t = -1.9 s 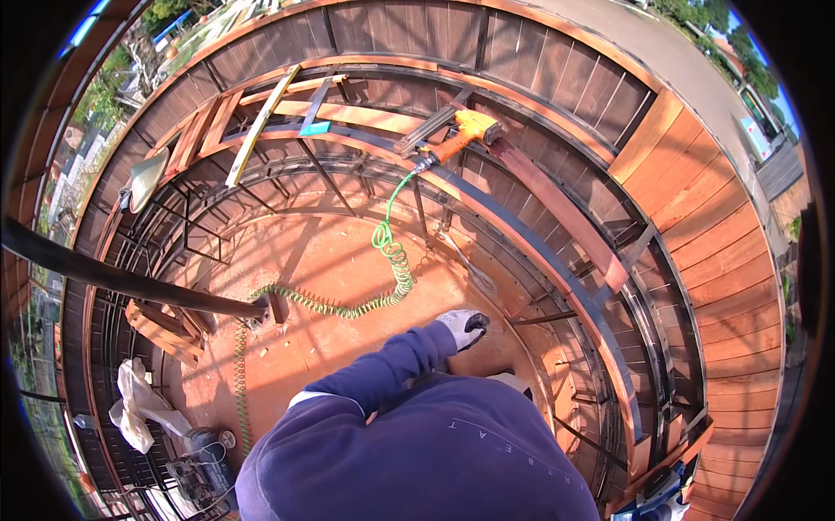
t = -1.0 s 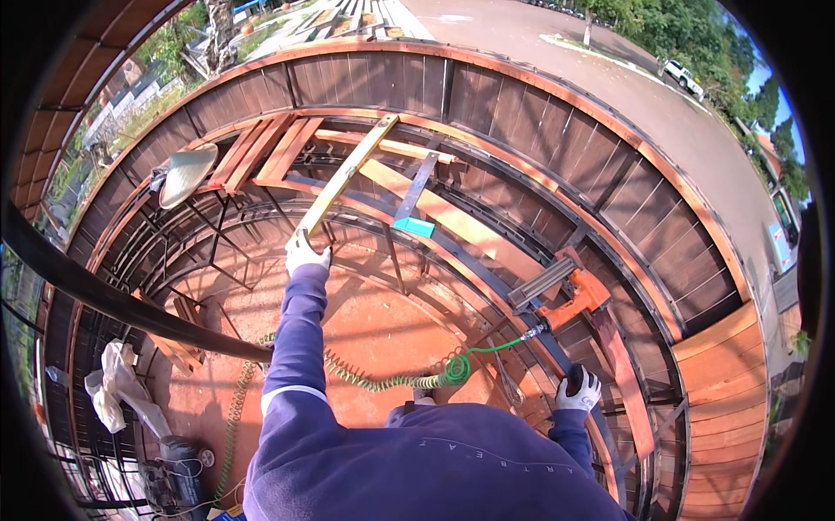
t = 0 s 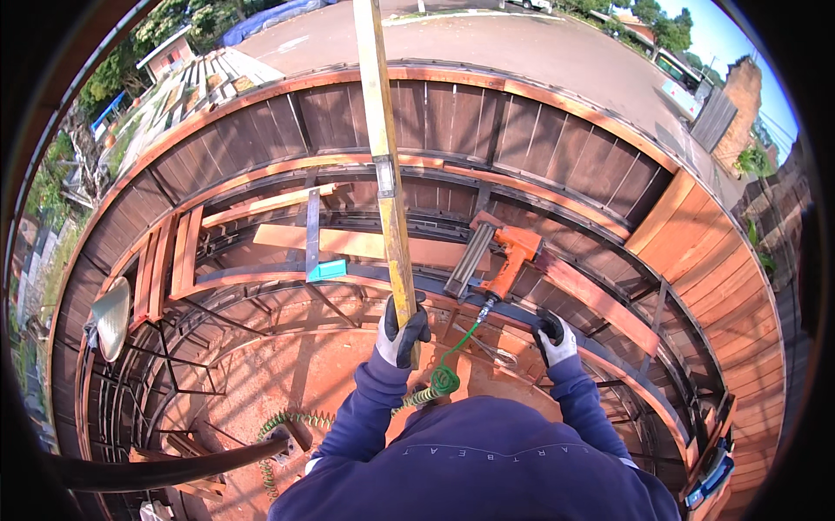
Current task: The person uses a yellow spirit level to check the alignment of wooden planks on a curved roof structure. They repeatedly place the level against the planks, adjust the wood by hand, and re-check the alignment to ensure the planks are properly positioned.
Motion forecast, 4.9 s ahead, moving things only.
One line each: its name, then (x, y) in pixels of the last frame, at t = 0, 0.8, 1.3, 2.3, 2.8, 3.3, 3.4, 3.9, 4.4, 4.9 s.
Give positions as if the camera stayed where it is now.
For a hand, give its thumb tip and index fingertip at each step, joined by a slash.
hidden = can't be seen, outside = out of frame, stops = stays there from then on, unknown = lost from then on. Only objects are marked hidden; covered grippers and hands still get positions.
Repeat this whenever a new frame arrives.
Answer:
yellow spirit level: (386, 176) (578, 147) (620, 158) (632, 161) (628, 160) (629, 164) stops
left hand: (421, 319)/(416, 297) (632, 192)/(626, 174) (641, 181)/(636, 167) (649, 183)/(646, 170) (643, 196)/(640, 182) (642, 197)/(636, 184) (641, 196)/(636, 185) (644, 197)/(637, 189) (646, 195)/(639, 184) (653, 187)/(645, 179)
right hand: (536, 332)/(544, 313) (636, 360)/(650, 351) (642, 378)/(650, 374) stops

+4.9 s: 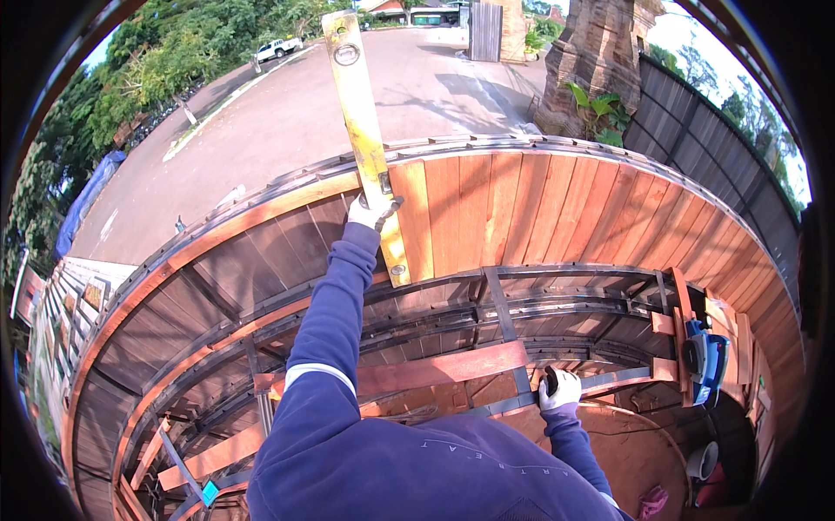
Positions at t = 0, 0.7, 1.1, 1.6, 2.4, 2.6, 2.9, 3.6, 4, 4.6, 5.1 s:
left hand: (399, 199)/(387, 196) (397, 199)/(384, 197) (397, 199)/(384, 196) (402, 217)/(390, 204) (400, 251)/(400, 237) (400, 251)/(399, 238) (399, 251)/(398, 239) (399, 249)/(399, 236) (399, 258)/(399, 249) stops

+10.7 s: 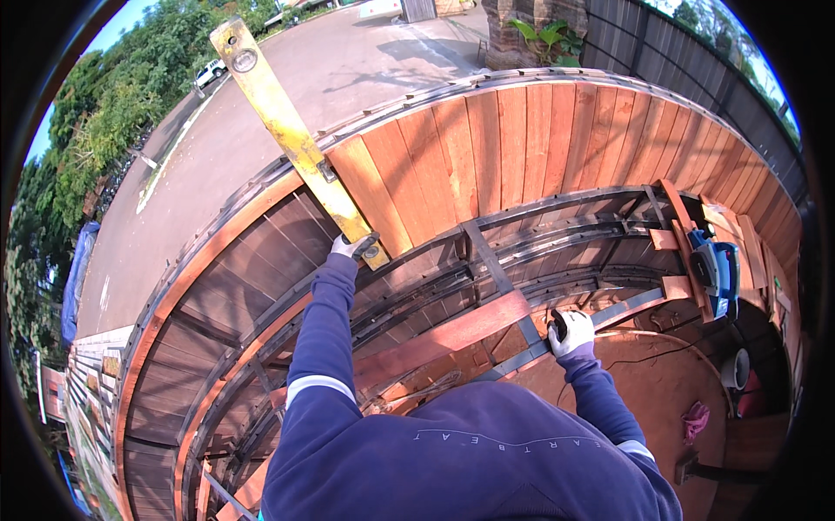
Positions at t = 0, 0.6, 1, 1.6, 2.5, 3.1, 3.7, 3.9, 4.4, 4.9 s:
left hand: (373, 235)/(369, 227) (372, 236)/(367, 227) (374, 234)/(370, 227) (376, 234)/(372, 229) (377, 235)/(378, 228) (370, 247)/(371, 238) (377, 248)/(379, 243) stops
right hand: (552, 327)/(557, 313) (552, 326)/(557, 313) (552, 326)/(557, 313) (553, 327)/(557, 313) (552, 324)/(558, 310) (411, 285)/(413, 265) (390, 279)/(402, 251) (390, 279)/(401, 251) (386, 221)/(379, 198) (355, 151)/(349, 138)

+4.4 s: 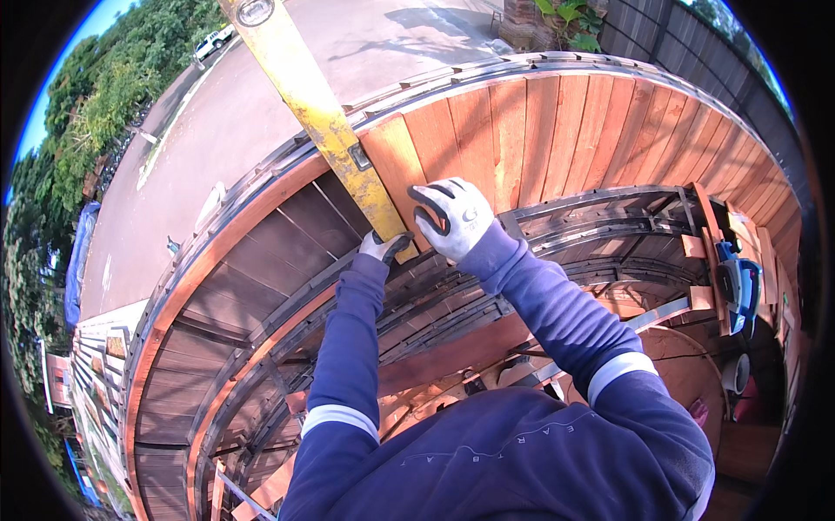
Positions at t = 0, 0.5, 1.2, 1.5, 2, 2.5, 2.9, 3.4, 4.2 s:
right hand: (422, 217)/(416, 191) (387, 133)/(378, 116) (382, 129)/(375, 120) (398, 107)/(384, 91) (425, 116)/(414, 101) (421, 112)/(414, 98) (421, 113)/(413, 99) (425, 117)/(408, 100) (408, 128)/(392, 111)

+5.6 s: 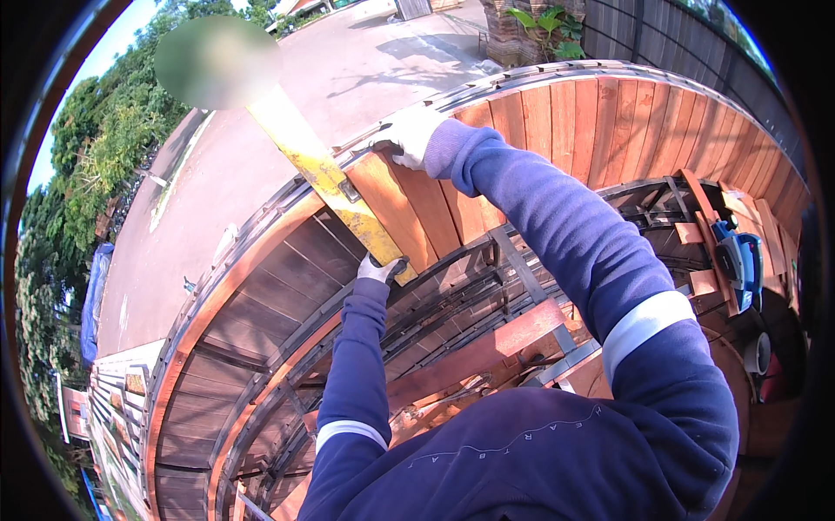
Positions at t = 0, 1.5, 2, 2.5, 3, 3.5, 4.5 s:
light orange wooden plank: (393, 212) (404, 214) stops
left hand: (397, 258)/(390, 248) (362, 187)/(374, 142) (367, 184)/(377, 147) (368, 178)/(381, 141) (371, 175)/(382, 140) (367, 181)/(381, 143) (367, 181)/(381, 142)
right hand: (397, 154)/(381, 143) (401, 151)/(388, 138) (403, 149)/(393, 136) (407, 149)/(396, 137) (416, 144)/(399, 126) (450, 134)/(433, 120) (442, 118)/(432, 119)

